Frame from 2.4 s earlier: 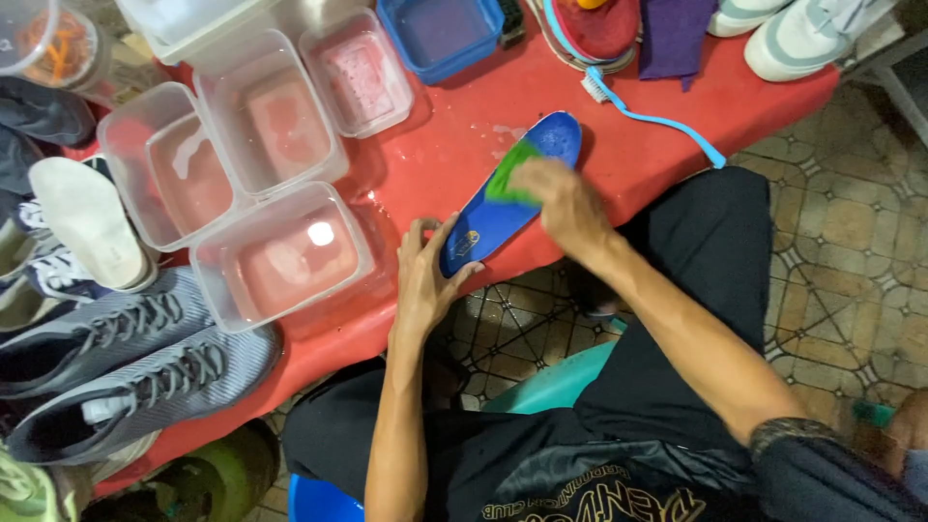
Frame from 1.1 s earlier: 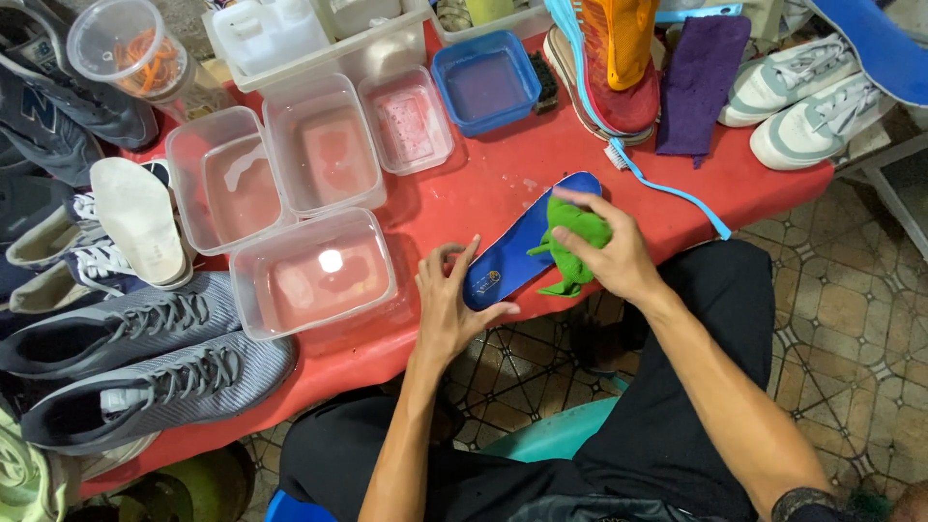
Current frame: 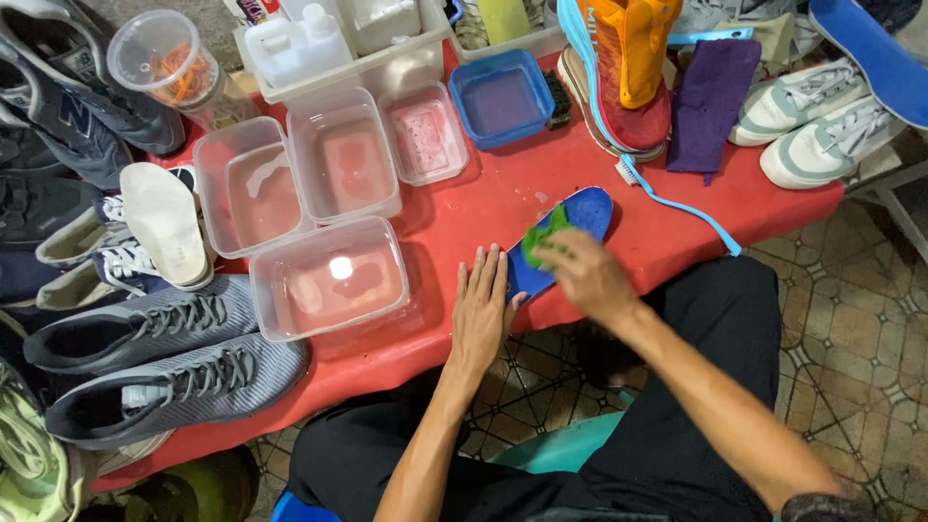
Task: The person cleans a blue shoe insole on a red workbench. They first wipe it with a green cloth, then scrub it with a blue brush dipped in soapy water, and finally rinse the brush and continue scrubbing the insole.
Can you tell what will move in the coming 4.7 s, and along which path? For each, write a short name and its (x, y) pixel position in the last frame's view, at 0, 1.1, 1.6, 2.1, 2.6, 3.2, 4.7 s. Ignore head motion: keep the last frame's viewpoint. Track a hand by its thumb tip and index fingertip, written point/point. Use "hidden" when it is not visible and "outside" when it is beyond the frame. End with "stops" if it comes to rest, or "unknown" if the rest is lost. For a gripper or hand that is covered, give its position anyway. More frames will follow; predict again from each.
green cloth: (545, 239) (575, 204) (563, 211) (573, 224) (585, 242) (519, 285) (585, 231)
left hand: (522, 289)/(505, 254) (528, 287)/(504, 247) (531, 291)/(506, 248) (533, 288)/(509, 246) (540, 307)/(497, 252) (504, 321)/(460, 266) (510, 321)/(496, 285)
right hand: (555, 261)/(535, 251) (572, 214)/(578, 189) (585, 233)/(560, 229) (564, 234)/(560, 221) (582, 260)/(552, 255) (529, 302)/(496, 309) (605, 241)/(580, 229)

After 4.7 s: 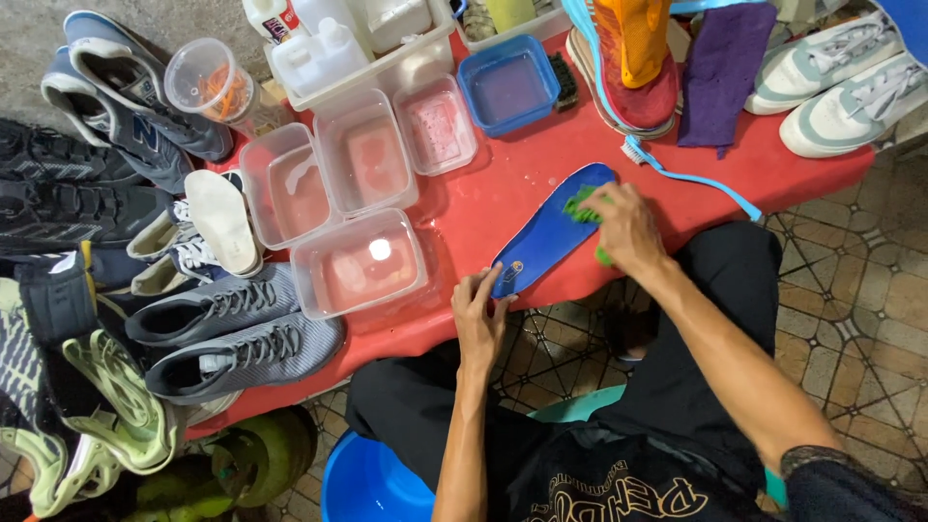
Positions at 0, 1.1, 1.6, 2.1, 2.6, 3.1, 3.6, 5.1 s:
green cloth: (589, 212) (565, 209) (592, 235) (579, 323) (568, 342) (555, 322) hidden hidden
left hand: (516, 299)/(501, 267) (517, 295)/(516, 280) (529, 298)/(494, 262) (586, 327)/(574, 314) (559, 358)/(551, 343) (540, 346)/(542, 342) (533, 340)/(530, 326) unknown
right hand: (608, 221)/(584, 210) (572, 223)/(547, 223) (581, 231)/(575, 196) (602, 303)/(572, 306) (557, 336)/(558, 337) (568, 327)/(566, 323) (560, 298)/(562, 293) (531, 326)/(533, 318)

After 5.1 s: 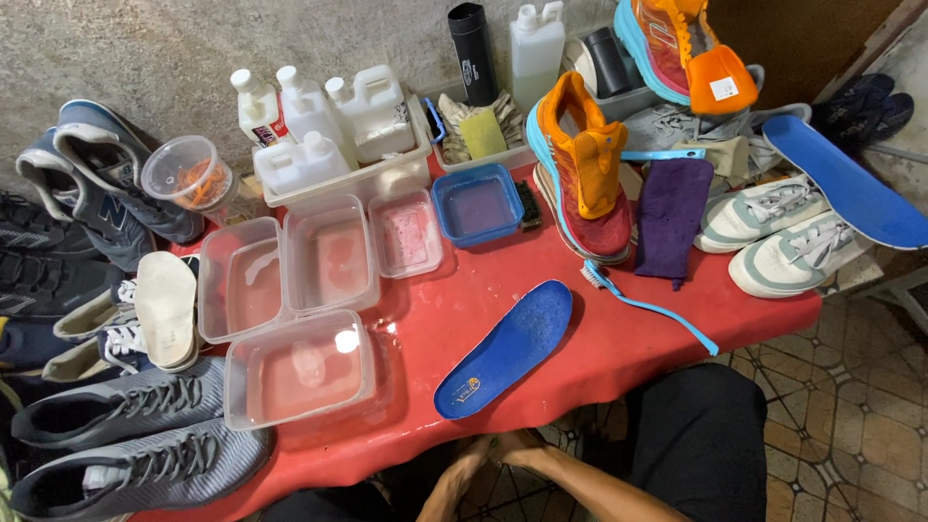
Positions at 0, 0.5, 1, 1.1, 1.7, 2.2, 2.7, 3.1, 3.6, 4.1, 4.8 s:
green cloth: hidden hidden hidden hidden hidden (510, 493) (538, 449) (500, 369) (474, 415) (482, 426) (500, 386)
right hand: (489, 452)/(492, 442) (511, 429)/(513, 418) (490, 438)/(496, 440) (493, 444)/(496, 444) (489, 456)/(486, 454) (508, 513)/(497, 488) (533, 472)/(504, 443) (512, 372)/(498, 340) (502, 493)/(498, 496) outside/(507, 507) (517, 406)/(511, 382)

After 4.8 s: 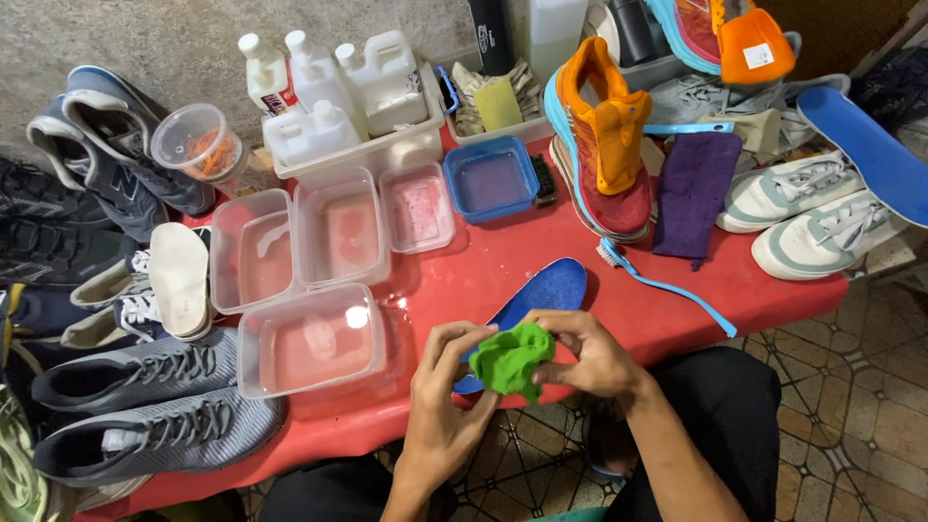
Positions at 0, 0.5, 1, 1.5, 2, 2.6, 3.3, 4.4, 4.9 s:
green cloth: (512, 361) (526, 357) (532, 368) (528, 360) (514, 356) (505, 381) (485, 364) (509, 318) (559, 298)
left hand: (495, 382)/(500, 333) (506, 388)/(514, 332) (507, 370)/(509, 353) (526, 374)/(517, 345) (527, 380)/(510, 344) (476, 372)/(488, 367) (458, 415)/(473, 366) (496, 384)/(493, 340) (512, 347)/(505, 326)
right hand: (529, 381)/(523, 357) (541, 349)/(560, 330) (548, 364)/(537, 344) (528, 358)/(555, 340) (549, 339)/(549, 318) (553, 316)/(546, 310) (544, 363)/(479, 303) (527, 314)/(510, 297) (556, 314)/(543, 288)

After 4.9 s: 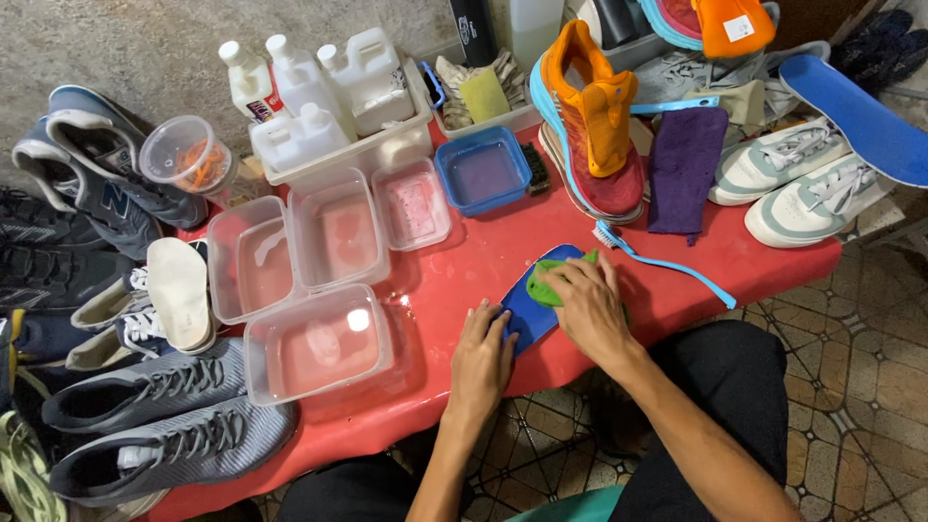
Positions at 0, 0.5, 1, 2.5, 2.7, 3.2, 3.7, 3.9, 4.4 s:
green cloth: (560, 283) (548, 283) (550, 318) (569, 282) (535, 301) (541, 285) (537, 298) (533, 303) (542, 283)
left hand: (517, 334)/(508, 314) (524, 346)/(489, 299) (525, 349)/(487, 298) (523, 347)/(488, 299) (524, 349)/(489, 301) (523, 348)/(490, 301) (524, 348)/(490, 301) (524, 347)/(491, 300) (524, 360)/(480, 297)
right hand: (558, 299)/(542, 274) (558, 293)/(536, 291) (558, 318)/(521, 315) (564, 258)/(558, 233) (541, 301)/(530, 276) (550, 302)/(540, 290) (571, 290)/(545, 289) (558, 293)/(532, 296) (560, 289)/(536, 286)

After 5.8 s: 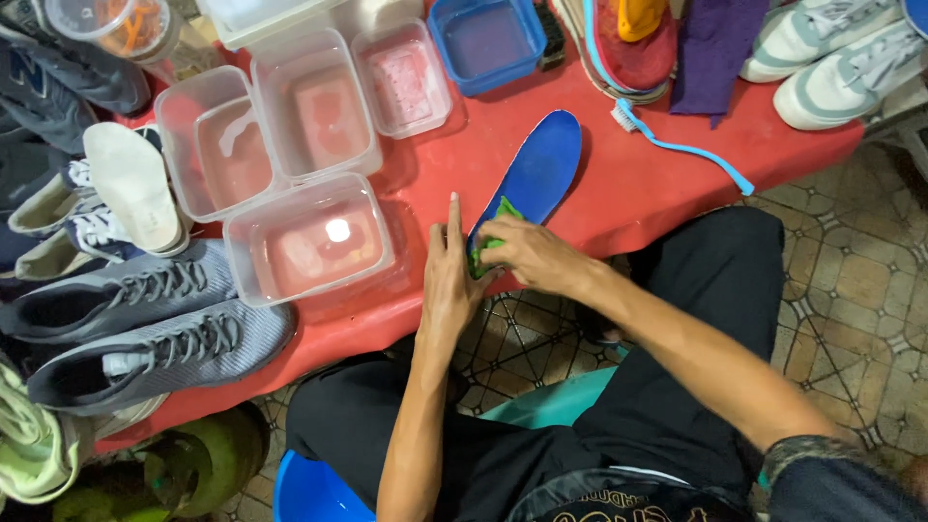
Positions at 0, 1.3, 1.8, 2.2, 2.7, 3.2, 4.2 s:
green cloth: (496, 235) (765, 97) stops
light blue long-handled brush: (686, 148) (676, 149) (677, 151) (675, 149) (683, 146) (684, 144) (390, 139)
left hand: (499, 274)/(456, 197) (501, 251)/(487, 209) (499, 258)/(488, 239) (498, 258)/(476, 243) (489, 265)/(476, 246) (489, 265)/(475, 244) (501, 265)/(482, 225)
right hand: (504, 245)/(481, 260) (668, 153)/(668, 141) (676, 156)/(668, 143) (676, 158)/(669, 143) (673, 154)/(671, 138) (674, 152)/(672, 136) (398, 143)/(387, 135)

